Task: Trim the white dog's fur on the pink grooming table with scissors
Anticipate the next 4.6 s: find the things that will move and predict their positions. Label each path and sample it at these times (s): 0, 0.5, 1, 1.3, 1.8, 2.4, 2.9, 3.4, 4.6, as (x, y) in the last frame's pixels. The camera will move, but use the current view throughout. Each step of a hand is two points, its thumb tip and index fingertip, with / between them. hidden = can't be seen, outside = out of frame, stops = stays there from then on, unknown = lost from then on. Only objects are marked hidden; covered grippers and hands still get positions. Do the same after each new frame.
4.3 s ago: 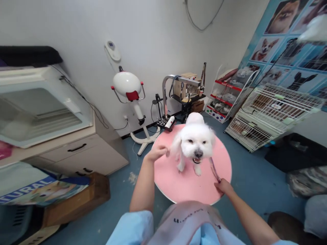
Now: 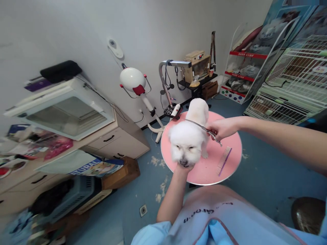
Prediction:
curved steel grooming scissors: (205, 129) (209, 134) (197, 145) (196, 148) (205, 152) (216, 158) (196, 179) (188, 160) (214, 142)
small fluffy white dog: (190, 135) (190, 131) (190, 127) (190, 126) (191, 125) (186, 127) (187, 128) (186, 130) (182, 130)
right hand: (216, 143)/(213, 138) (214, 150)/(211, 145) (193, 157)/(193, 153) (192, 159)/(191, 154) (188, 156)/(187, 152) (204, 165)/(207, 163) (211, 197)/(200, 190) (196, 173)/(190, 170) (220, 148)/(215, 147)

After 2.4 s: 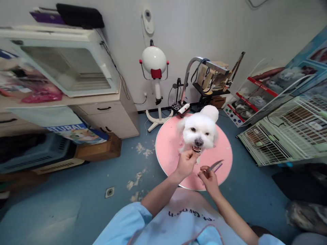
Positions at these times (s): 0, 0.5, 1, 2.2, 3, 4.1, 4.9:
curved steel grooming scissors: (212, 168) (197, 182) (194, 162) (219, 153) (209, 150) (223, 142) (226, 141)
left hand: (201, 152)/(197, 161) (200, 154)/(201, 159) (202, 159)/(198, 165) (196, 156)/(200, 164) (193, 156)/(191, 167) (199, 159)/(194, 169) (200, 159)/(196, 170)
right hand: (200, 171)/(201, 170) (213, 205)/(196, 193) (200, 177)/(191, 171) (225, 161)/(219, 158) (214, 161)/(210, 158) (246, 145)/(238, 146) (250, 142)/(243, 146)

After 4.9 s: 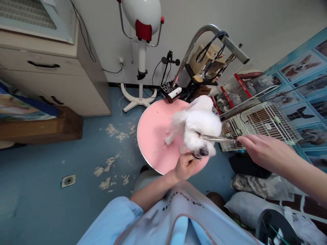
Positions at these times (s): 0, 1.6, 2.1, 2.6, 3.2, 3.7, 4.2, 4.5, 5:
curved steel grooming scissors: (225, 140) (223, 140) (219, 144) (194, 163) (193, 200) (219, 190) (206, 161) (202, 152) (203, 143)
purple grooming comb: hidden hidden hidden (200, 164) (222, 165) (244, 164) (213, 161) (215, 174) (215, 174)
left hand: (200, 158)/(193, 168) (207, 161)/(201, 170) (208, 163)/(202, 172) (192, 142)/(191, 148) (201, 148)/(201, 140) (192, 144)/(192, 141) unknown
right hand: (250, 144)/(242, 146) (246, 148)/(238, 147) (242, 151)/(231, 147) (192, 159)/(193, 166) (200, 182)/(195, 181) (225, 169)/(220, 166) (195, 160)/(191, 164) (195, 157)/(194, 157) (198, 150)/(197, 144)

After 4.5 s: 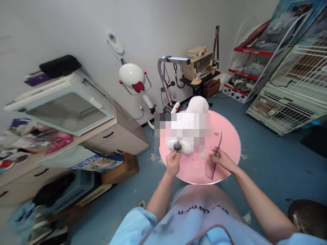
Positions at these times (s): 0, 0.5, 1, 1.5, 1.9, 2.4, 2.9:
curved steel grooming scissors: (218, 148) (203, 140) (195, 135) (194, 134) (195, 134) (208, 164) (220, 161)
purple grooming comb: (213, 170) (213, 170) (213, 170) (213, 170) (213, 170) (215, 155) (222, 143)
left hand: (180, 152)/(182, 156) (176, 153)/(180, 153) (173, 154)/(178, 155) (172, 154)/(177, 155) (171, 155)/(176, 156) (196, 147)/(197, 153) (190, 151)/(190, 156)
right hand: (211, 156)/(211, 156) (201, 149)/(198, 144) (205, 140)/(201, 140) (205, 138)/(201, 138) (204, 139)/(200, 138) (210, 164)/(214, 165) (214, 157)/(214, 152)

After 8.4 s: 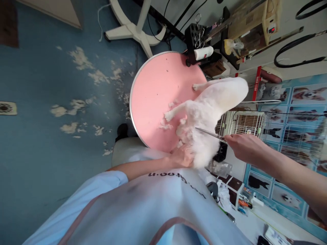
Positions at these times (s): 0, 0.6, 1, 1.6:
curved steel grooming scissors: (214, 135) (210, 142) stops
left hand: (195, 160)/(195, 158) (199, 163)/(197, 164) stops
right hand: (237, 146)/(231, 147) (237, 149)/(231, 152) (232, 150)/(226, 151) (226, 151)/(222, 151)

